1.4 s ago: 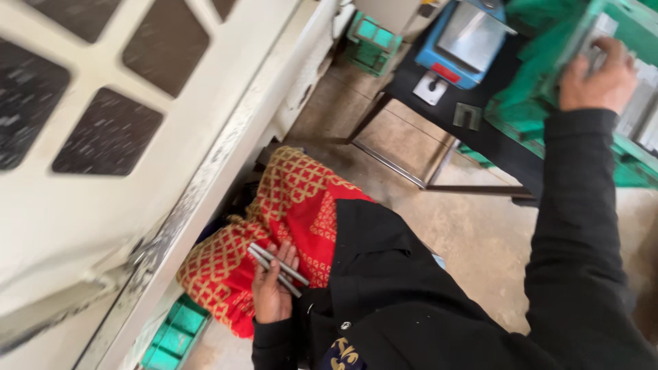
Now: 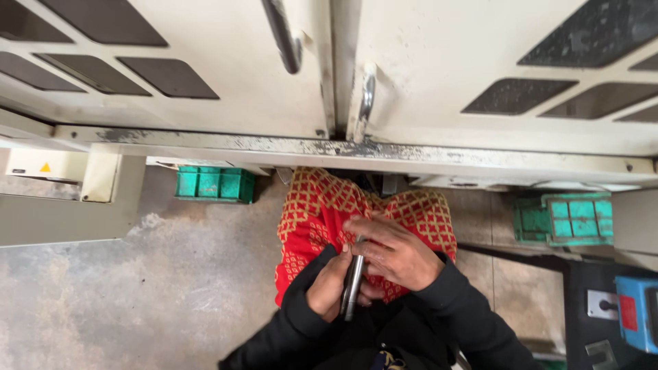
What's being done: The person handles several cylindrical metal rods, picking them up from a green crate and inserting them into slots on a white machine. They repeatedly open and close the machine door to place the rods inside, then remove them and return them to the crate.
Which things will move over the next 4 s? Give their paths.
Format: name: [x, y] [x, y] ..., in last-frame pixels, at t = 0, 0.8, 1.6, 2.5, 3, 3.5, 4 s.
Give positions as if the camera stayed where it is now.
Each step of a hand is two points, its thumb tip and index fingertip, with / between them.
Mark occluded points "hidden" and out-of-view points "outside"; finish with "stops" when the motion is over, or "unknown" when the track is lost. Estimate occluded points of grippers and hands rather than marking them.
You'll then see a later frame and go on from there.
stepped metal rod: [349, 288] [246, 243] [247, 59] [238, 77] stops
stepped metal rod: [356, 277] [408, 246] [374, 123] [367, 124] stops
left hand: [340, 243]/[370, 254] [266, 250]/[289, 240] [177, 37]/[303, 55] [163, 68]/[296, 74] [166, 65]/[295, 74] [171, 65]/[299, 76] [173, 63]/[300, 73]
right hand: [372, 260]/[351, 243] [371, 224]/[371, 219] [343, 103]/[347, 105] [335, 102]/[340, 108] stops

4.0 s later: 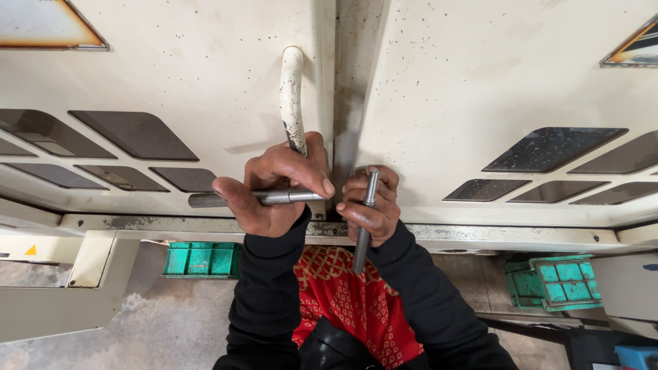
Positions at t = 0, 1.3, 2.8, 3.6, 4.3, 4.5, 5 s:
stepped metal rod: [260, 197] [260, 200] [257, 200] [247, 199] [220, 200] [225, 203] [228, 204]
stepped metal rod: [365, 222] [367, 222] [365, 223] [363, 224] [375, 216] [378, 212] [380, 211]
sliding machine door with white handle: [180, 109] [180, 109] [180, 109] [165, 117] [141, 122] [139, 119] [136, 119]
left hand: [206, 189]/[311, 188] [199, 200]/[314, 188] [191, 200]/[313, 194] [192, 192]/[303, 195] [170, 203]/[257, 176] [182, 208]/[257, 169] [192, 204]/[254, 162]
right hand: [336, 201]/[342, 208] [338, 199]/[343, 208] [331, 203]/[342, 210] [333, 200]/[340, 211] [347, 192]/[354, 205] [351, 189]/[358, 202] [353, 189]/[361, 200]

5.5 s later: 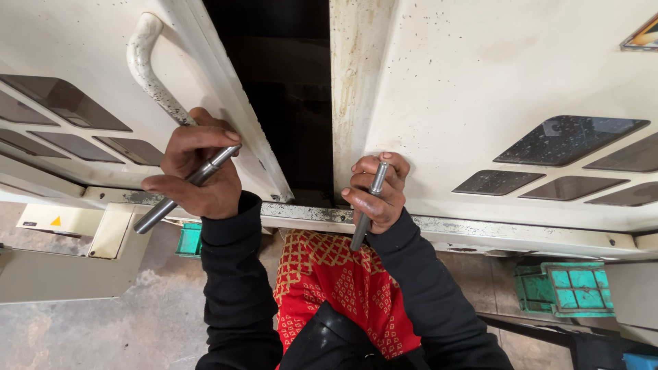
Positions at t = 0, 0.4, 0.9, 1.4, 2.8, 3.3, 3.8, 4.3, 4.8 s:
stepped metal rod: [369, 206] [372, 206] [374, 205] [376, 205] [385, 205] [385, 205] [383, 207] stops
sliding machine door with white handle: [98, 92] [102, 97] [103, 98] [103, 99] [104, 108] [104, 109] [104, 110] [108, 106] [109, 105]
left hand: [139, 189]/[223, 144] [143, 188]/[225, 144] [146, 188]/[229, 142] [145, 189]/[229, 142] [148, 191]/[237, 142] [148, 191]/[237, 142] [146, 194]/[233, 144] stops
right hand: [341, 180]/[348, 193] [345, 180]/[351, 193] [348, 181]/[353, 194] [346, 179]/[354, 193] [358, 180]/[363, 193] [358, 180]/[363, 194] [352, 180]/[362, 196] [350, 183]/[357, 197] [349, 184]/[355, 196]

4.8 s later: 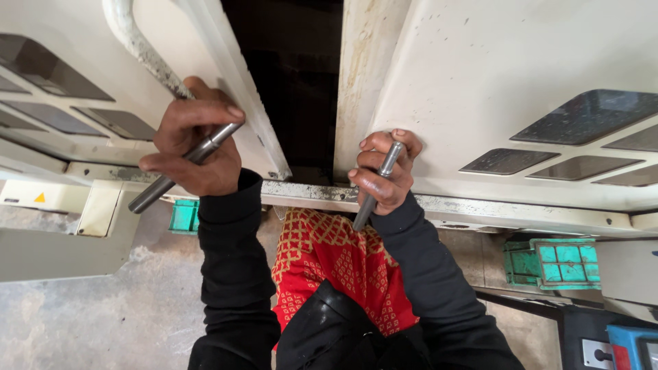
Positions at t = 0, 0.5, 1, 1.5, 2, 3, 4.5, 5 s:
stepped metal rod: [187, 166] [187, 170] [177, 191] [219, 185] [176, 174] [187, 174] [220, 173] [222, 172]
stepped metal rod: [378, 186] [379, 192] [362, 205] [361, 222] [337, 190] [333, 191] [359, 190] [357, 190]
sliding machine door with white handle: [90, 70] [95, 75] [99, 53] [68, 31] [141, 115] [123, 87] [67, 55] [69, 55]
left hand: [137, 169]/[223, 119] [143, 175]/[227, 128] [139, 197]/[224, 156] [243, 155]/[242, 164] [138, 164]/[214, 132] [179, 144]/[223, 130] [224, 138]/[268, 128] [226, 138]/[268, 128]
right hand: [348, 160]/[355, 173] [352, 165]/[357, 179] [335, 177]/[344, 194] [335, 212]/[340, 215] [318, 182]/[315, 177] [317, 177]/[312, 181] [333, 174]/[338, 178] [333, 172]/[336, 176]

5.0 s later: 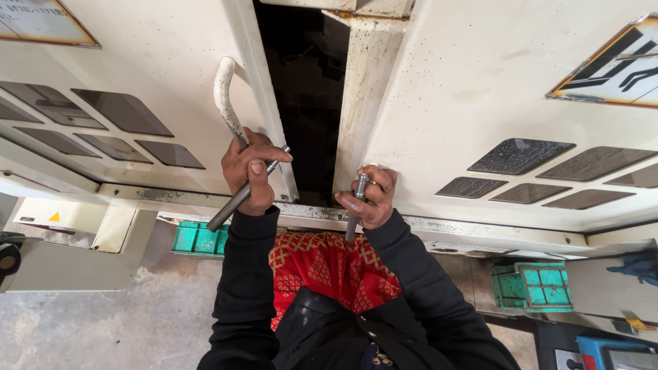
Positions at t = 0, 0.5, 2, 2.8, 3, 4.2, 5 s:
stepped metal rod: [248, 189] [248, 189] [257, 186] [189, 177] [168, 174] [99, 166] [108, 166]
stepped metal rod: [356, 209] [354, 207] [374, 207] stops
sliding machine door with white handle: [144, 99] [146, 97] [176, 132] [120, 143] [98, 148] [63, 150] [78, 157]
left hand: [255, 162]/[285, 155] [256, 162]/[285, 154] [269, 163]/[298, 152] [189, 150]/[225, 142] [155, 144]/[195, 135] [73, 135]/[120, 128] [85, 137]/[133, 127]
right hand: [335, 193]/[338, 197] [337, 192]/[337, 196] [351, 194]/[355, 196] [350, 194]/[352, 198] [350, 191]/[352, 197] [353, 187]/[351, 196] [358, 184]/[354, 193]

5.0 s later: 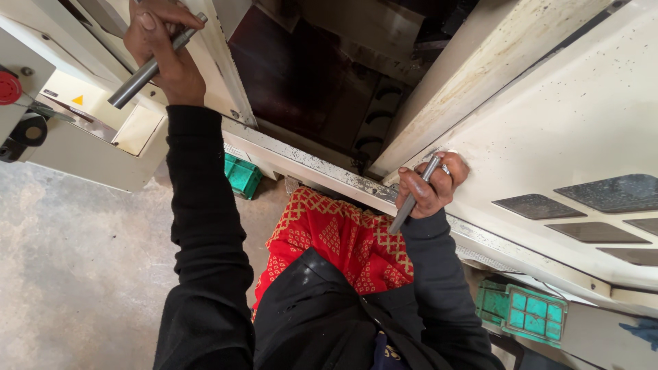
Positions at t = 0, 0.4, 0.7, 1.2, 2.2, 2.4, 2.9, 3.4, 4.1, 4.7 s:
stepped metal rod: [157, 62] [156, 61] [157, 61] [157, 65] [159, 66] [158, 67] [157, 66] [159, 63] [152, 64] [107, 39]
stepped metal rod: [414, 195] [415, 196] [414, 196] [418, 194] [415, 195] [415, 195] [413, 195] [412, 194] [413, 188] [547, 245]
sliding machine door with white handle: [129, 41] [127, 45] [129, 46] [128, 55] [126, 54] [126, 54] [125, 52] [127, 47] [120, 42] [116, 30]
sliding machine door with chrome handle: [571, 154] [571, 154] [571, 154] [571, 154] [571, 154] [571, 154] [571, 154] [571, 154] [562, 152] [651, 220]
left hand: [142, 19]/[192, 26] [140, 17]/[190, 26] [141, 19]/[189, 25] [160, 22]/[181, 28] [154, 21]/[186, 24] [156, 22]/[186, 27] [155, 22]/[184, 22] [143, 20]/[190, 26] [143, 16]/[190, 27] outside/[141, 0]
right hand: [406, 164]/[401, 174] [407, 167]/[401, 176] [406, 167]/[400, 176] [401, 166]/[404, 176] [401, 165]/[401, 174] [400, 167]/[400, 175] [400, 165]/[399, 174] [399, 163]/[397, 176] [409, 162]/[406, 169] [557, 223]/[558, 221]

